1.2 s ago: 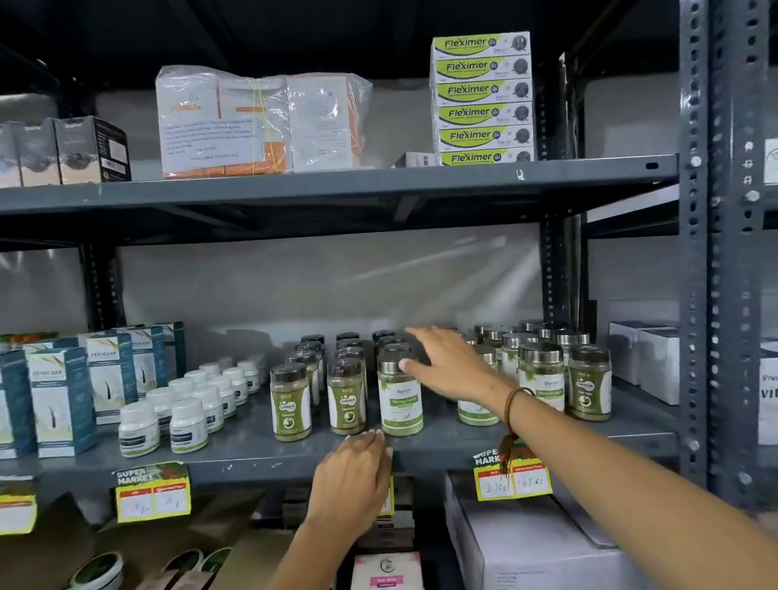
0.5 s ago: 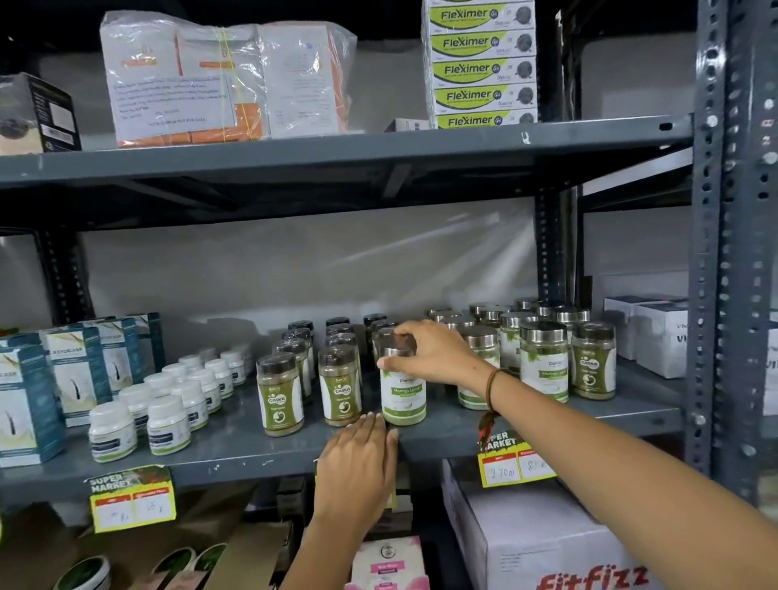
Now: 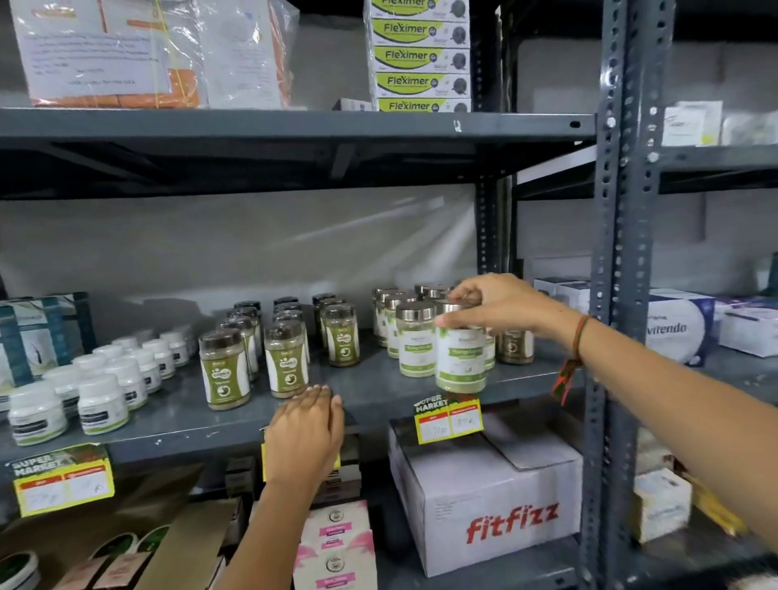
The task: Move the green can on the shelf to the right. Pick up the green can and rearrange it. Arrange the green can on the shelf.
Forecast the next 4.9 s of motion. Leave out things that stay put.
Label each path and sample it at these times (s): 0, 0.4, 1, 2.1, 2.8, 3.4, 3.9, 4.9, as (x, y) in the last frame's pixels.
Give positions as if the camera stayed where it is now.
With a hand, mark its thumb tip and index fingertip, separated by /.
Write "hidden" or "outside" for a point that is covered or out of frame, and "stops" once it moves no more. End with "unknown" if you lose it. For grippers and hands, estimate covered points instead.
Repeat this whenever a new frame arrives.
silver-lidded jar with white and green label: (461, 348) (549, 336) (551, 332) (550, 328) (550, 328) (550, 328) (550, 328) (538, 329)
dark-lidded jar with olive green label: (517, 339) (517, 339) (517, 339) (504, 287) (355, 329) (345, 352) stops
right hand: (434, 322)/(446, 298) (512, 314)/(543, 302) (519, 312)/(560, 308) (495, 290)/(499, 253) (348, 330)/(342, 294) (334, 348)/(332, 307) (391, 301)/(397, 269) (516, 313)/(530, 300)

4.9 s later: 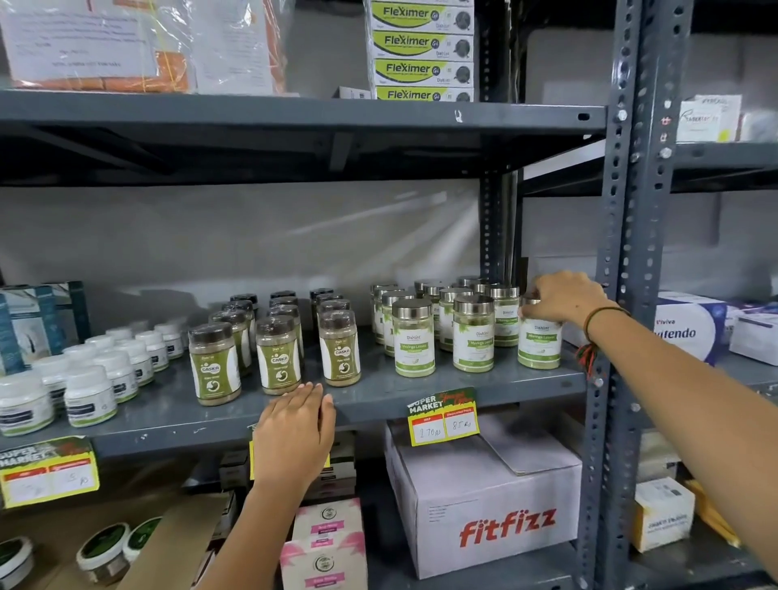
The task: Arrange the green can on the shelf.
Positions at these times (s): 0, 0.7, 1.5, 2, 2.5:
right hand: (518, 313)/(533, 300) (509, 313)/(515, 285) (456, 317)/(469, 296) (351, 322)/(357, 284) (325, 337)/(335, 307)

